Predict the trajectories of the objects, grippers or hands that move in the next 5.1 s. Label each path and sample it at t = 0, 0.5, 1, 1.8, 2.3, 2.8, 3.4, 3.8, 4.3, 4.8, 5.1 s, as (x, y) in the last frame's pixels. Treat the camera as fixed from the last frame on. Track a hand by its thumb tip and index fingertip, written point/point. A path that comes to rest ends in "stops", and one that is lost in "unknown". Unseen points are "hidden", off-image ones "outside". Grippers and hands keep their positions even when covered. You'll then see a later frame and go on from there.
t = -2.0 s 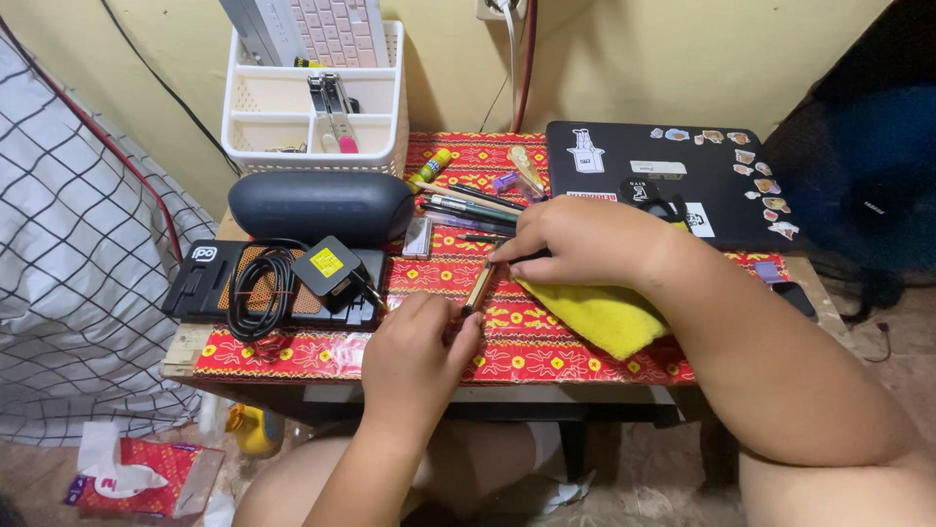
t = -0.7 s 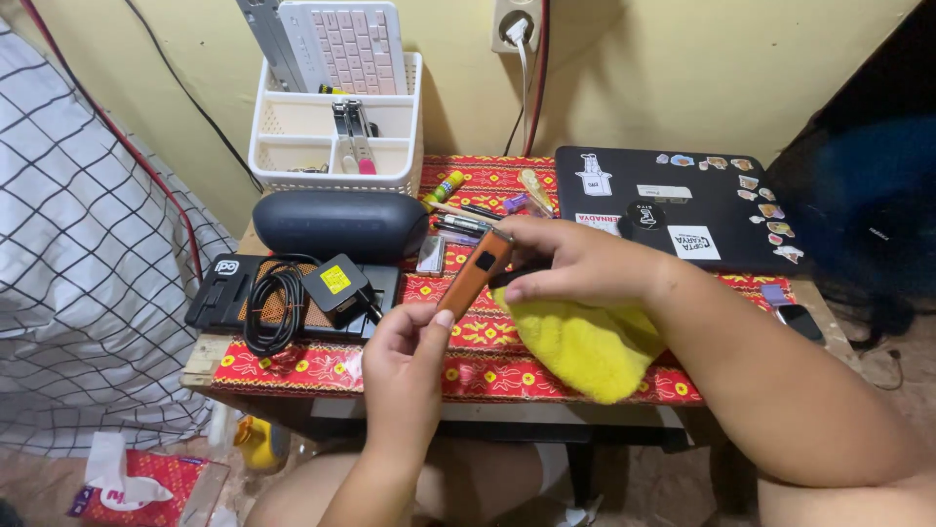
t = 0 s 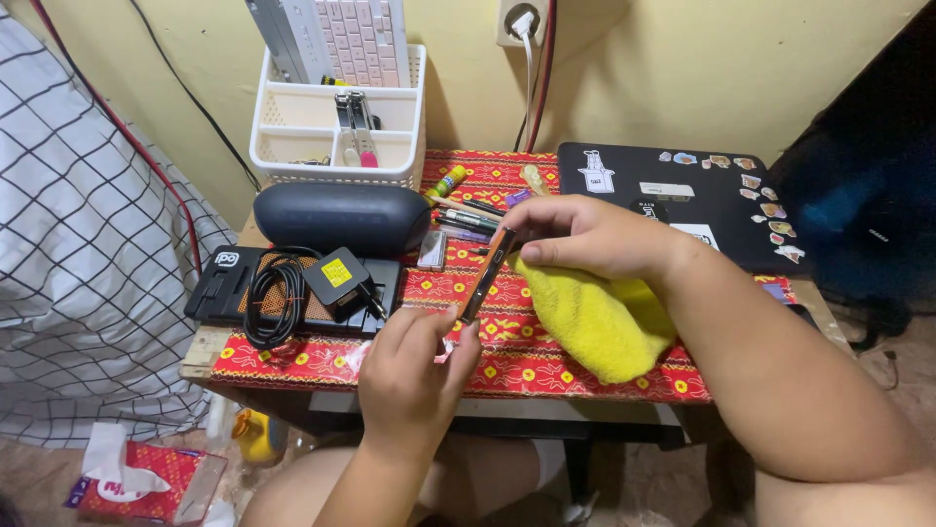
orange-brown vape device: (484, 277) (484, 282) (489, 301) (491, 301) (491, 300) (498, 303) (506, 307) (497, 320) (507, 306) (481, 327) (503, 318)
yellow microfiber cloth with black trim: (595, 315) (580, 300) (600, 324) (604, 334) (606, 322) (609, 321) (623, 319) (604, 347) (610, 311) (588, 354) (587, 334)
left hand: (466, 327)/(451, 319) (477, 325)/(472, 340) (480, 329)/(463, 346) (493, 336)/(472, 340) (495, 337)/(474, 342) (497, 340)/(476, 347) (508, 352)/(468, 354) (506, 347)/(475, 349) (505, 348)/(477, 347) (500, 350)/(475, 348) (507, 347)/(480, 340)
right hand: (523, 255)/(500, 239) (516, 235)/(509, 210) (501, 284)/(498, 269) (502, 290)/(491, 288) (504, 278)/(496, 276) (513, 281)/(507, 278) (534, 281)/(525, 276) (502, 328)/(494, 322) (523, 264)/(531, 264) (488, 332)/(483, 311) (502, 286)/(500, 272)

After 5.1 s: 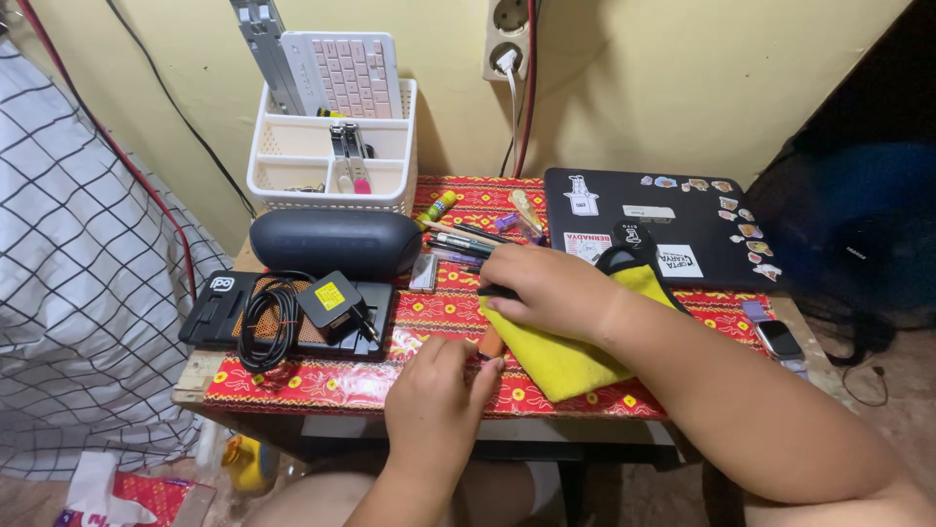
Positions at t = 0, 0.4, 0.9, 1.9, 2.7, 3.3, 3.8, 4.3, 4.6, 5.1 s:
orange-brown vape device: (493, 337) (473, 342) (490, 345) hidden hidden (503, 337) (499, 340) (496, 340) (491, 340) (478, 335)
yellow microfiber cloth with black trim: (575, 351) (575, 371) (579, 361) (578, 368) (576, 372) (591, 364) (585, 363) (582, 364) (582, 372) (574, 372)
left hand: (498, 366)/(471, 359) (487, 365)/(472, 365) (497, 364)/(470, 371) (491, 365)/(467, 371) (491, 365)/(473, 362) (497, 363)/(474, 358) (497, 364)/(475, 355) (493, 362)/(474, 350) (488, 362)/(473, 345) (481, 359)/(461, 338)
right hand: (492, 306)/(490, 292) (479, 347)/(475, 335) (492, 336)/(480, 318) (505, 339)/(483, 347) (493, 345)/(489, 333) (533, 324)/(516, 321) (510, 319)/(503, 323) (515, 324)/(503, 313) (513, 349)/(495, 330) (502, 338)/(464, 309)

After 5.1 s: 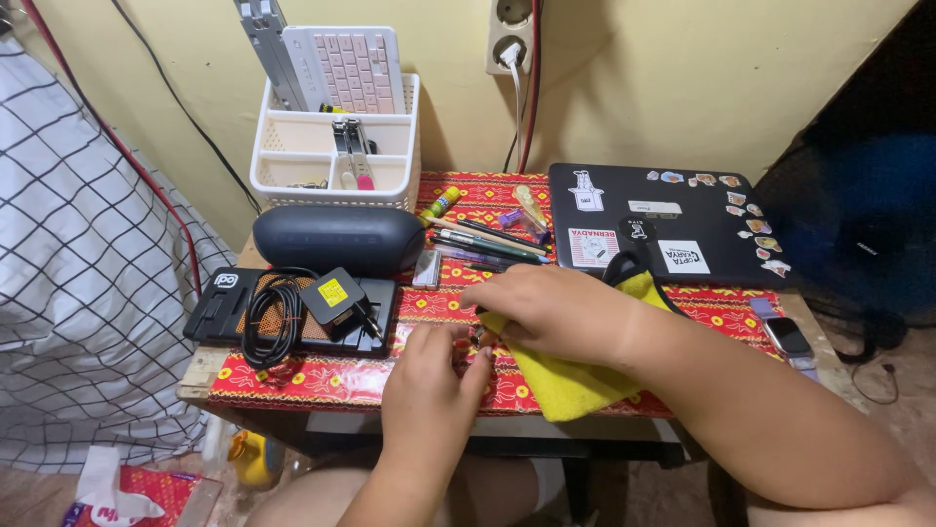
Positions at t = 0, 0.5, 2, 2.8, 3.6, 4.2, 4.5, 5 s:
orange-brown vape device: (481, 332) (497, 327) (491, 319) (492, 317) (488, 314) (486, 334) (488, 314) (486, 319)
yellow microfiber cloth with black trim: (578, 369) (586, 359) (593, 346) (596, 338) (595, 335) (590, 365) (596, 331) (585, 345)
left hand: (484, 356)/(464, 335) (487, 360)/(466, 359) (483, 360)/(462, 365) stops
right hand: (506, 335)/(466, 305) (511, 325)/(505, 318) (501, 309)/(504, 304) (509, 294)/(515, 289) (509, 295)/(512, 290) (496, 339)/(493, 332) (513, 285)/(514, 281) (493, 303)/(481, 291)

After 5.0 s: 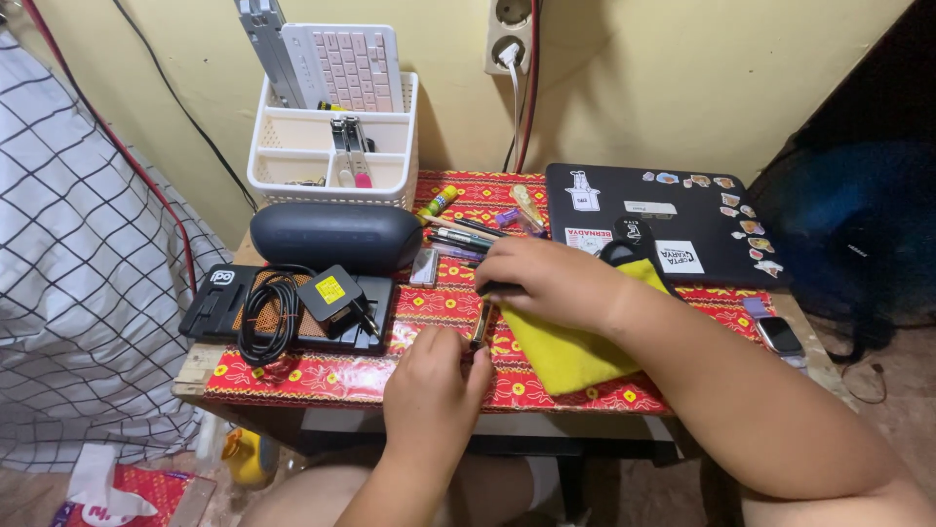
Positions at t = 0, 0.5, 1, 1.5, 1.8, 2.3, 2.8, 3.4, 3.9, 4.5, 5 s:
orange-brown vape device: (484, 316) (473, 339) (468, 340) (461, 318) (464, 317) (469, 315) (464, 321) (468, 320) (471, 321) (459, 325) (472, 328)
yellow microfiber cloth with black trim: (582, 343) (578, 361) (579, 322) (551, 351) (547, 360) (565, 351) (551, 359) (552, 352) (551, 349) (541, 361) (542, 353)
left hand: (481, 356)/(458, 363) (481, 355)/(461, 359) (468, 347)/(453, 328) (460, 333)/(446, 299) (465, 334)/(463, 311) (467, 334)/(461, 308) (466, 332)/(460, 304) (470, 333)/(466, 305) (470, 337)/(468, 311) (463, 337)/(459, 312) (476, 337)/(472, 309)
right hand: (491, 301)/(479, 288) (474, 334)/(462, 323) (500, 266)/(492, 255) (477, 293)/(464, 279) (474, 310)/(457, 297) (480, 286)/(467, 278) (475, 301)/(470, 290) (478, 289)/(474, 277) (478, 288)/(473, 278) (479, 307)/(467, 290) (479, 291)/(470, 275)

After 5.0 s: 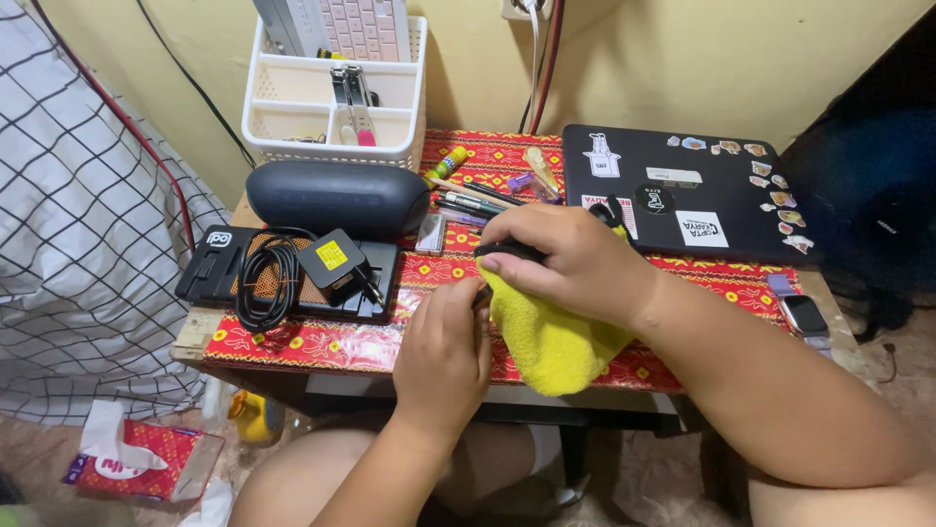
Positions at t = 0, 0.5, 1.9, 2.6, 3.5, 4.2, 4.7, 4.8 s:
orange-brown vape device: (481, 300) (482, 290) (482, 341) (499, 350) (465, 304) (462, 293) (452, 291) (466, 291)
yellow microfiber cloth with black trim: (556, 329) (559, 319) (556, 289) (553, 292) (567, 321) (567, 316) (570, 319) (563, 314)
left hand: (485, 310)/(481, 279) (481, 308)/(476, 280) (480, 341)/(462, 328) (512, 377)/(475, 342) (474, 301)/(461, 279) (469, 296)/(456, 275) (454, 295)/(445, 271) (469, 298)/(463, 276)
right hand: (490, 261)/(481, 244) (494, 251)/(491, 241) (504, 216)/(505, 202) (502, 221)/(501, 201) (507, 272)/(502, 268) (495, 250)/(483, 237) (504, 257)/(490, 249) (493, 251)/(479, 240)

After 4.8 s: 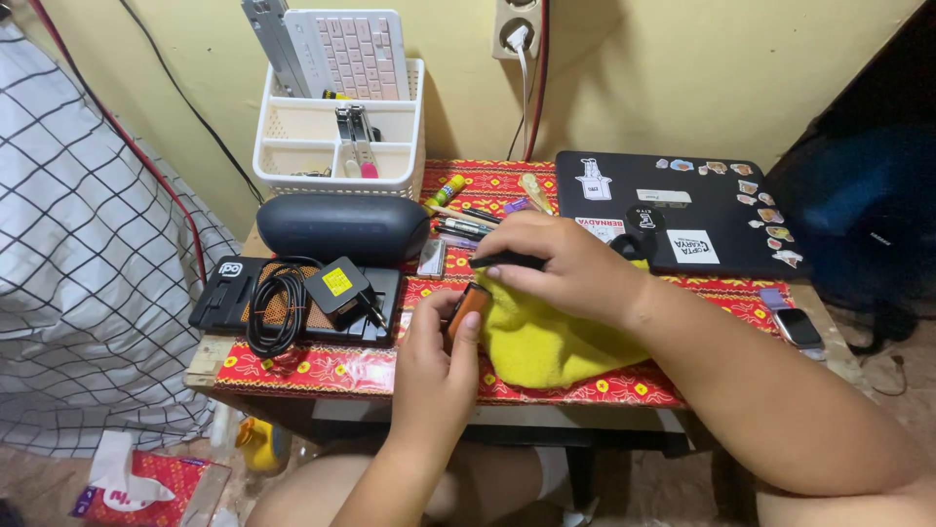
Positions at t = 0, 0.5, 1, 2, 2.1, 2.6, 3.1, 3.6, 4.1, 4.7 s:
orange-brown vape device: (467, 312) (466, 313) (457, 310) (490, 304) (490, 304) (488, 330) (490, 329) (495, 321) (495, 319) (488, 335)
yellow microfiber cloth with black trim: (559, 331) (553, 331) (551, 334) (595, 300) (594, 301) (604, 335) (602, 335) (607, 323) (604, 317) (602, 338)
left hand: (469, 318)/(463, 298) (470, 318)/(464, 298) (463, 318)/(453, 293) (482, 333)/(485, 306) (488, 333)/(488, 307) (496, 346)/(472, 348) (499, 344)/(476, 331) stops
right hand: (490, 273)/(477, 263) (485, 269)/(472, 261) (485, 284)/(478, 268) (523, 232)/(520, 223) (524, 237)/(519, 227) (500, 312)/(488, 308) (499, 307)/(496, 299) (503, 285)/(502, 282) (502, 285)/(503, 280) (493, 318)/(491, 310)

